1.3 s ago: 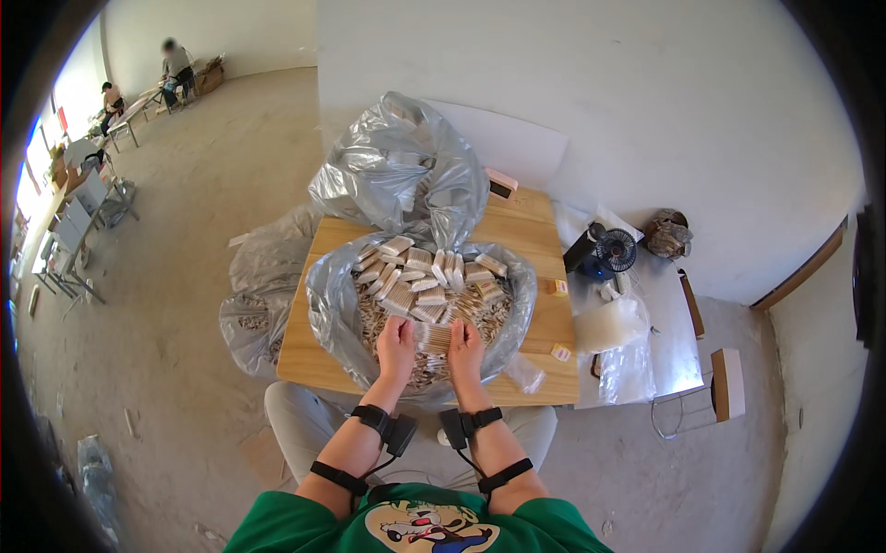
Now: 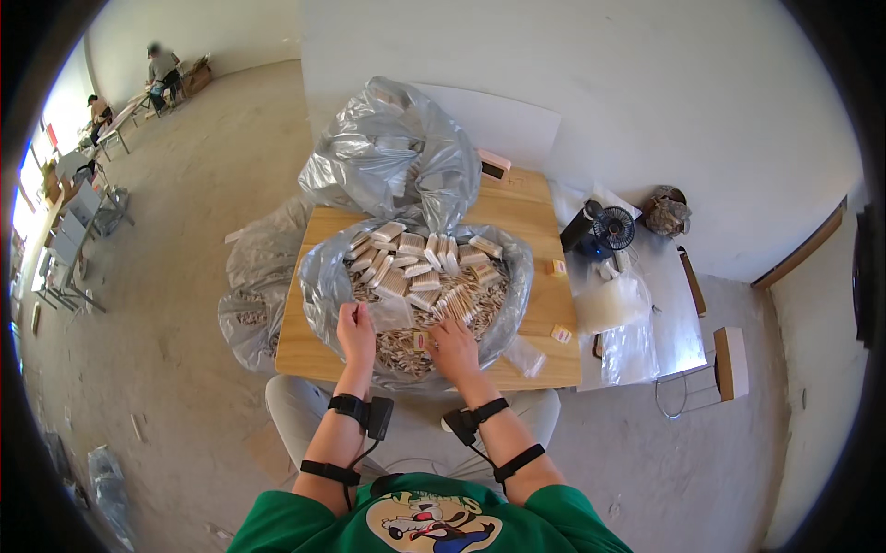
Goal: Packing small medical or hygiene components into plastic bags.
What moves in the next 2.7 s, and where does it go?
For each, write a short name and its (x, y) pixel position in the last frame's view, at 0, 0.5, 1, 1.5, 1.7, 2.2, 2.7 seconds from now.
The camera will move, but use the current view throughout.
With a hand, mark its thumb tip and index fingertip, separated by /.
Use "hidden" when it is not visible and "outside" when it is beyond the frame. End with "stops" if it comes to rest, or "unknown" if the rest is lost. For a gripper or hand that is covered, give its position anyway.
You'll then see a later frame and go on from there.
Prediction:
small clear plastic bag: (389, 314) (404, 318) (525, 360) (522, 354) (523, 357) (522, 358) (511, 349)
small yellow and white label card: hidden (509, 318) (578, 362) (565, 334) stops
left hand: (363, 305)/(362, 314) (380, 309)/(381, 314) (514, 345)/(522, 344) (519, 369)/(525, 347) (519, 372)/(524, 348) (516, 372)/(524, 340) (454, 342)/(457, 325)
right hand: (434, 341)/(434, 331) (508, 329)/(512, 327) (568, 377)/(572, 363) (542, 350)/(556, 334) (538, 350)/(553, 335) (525, 358)/(537, 352) (524, 354)/(531, 349)

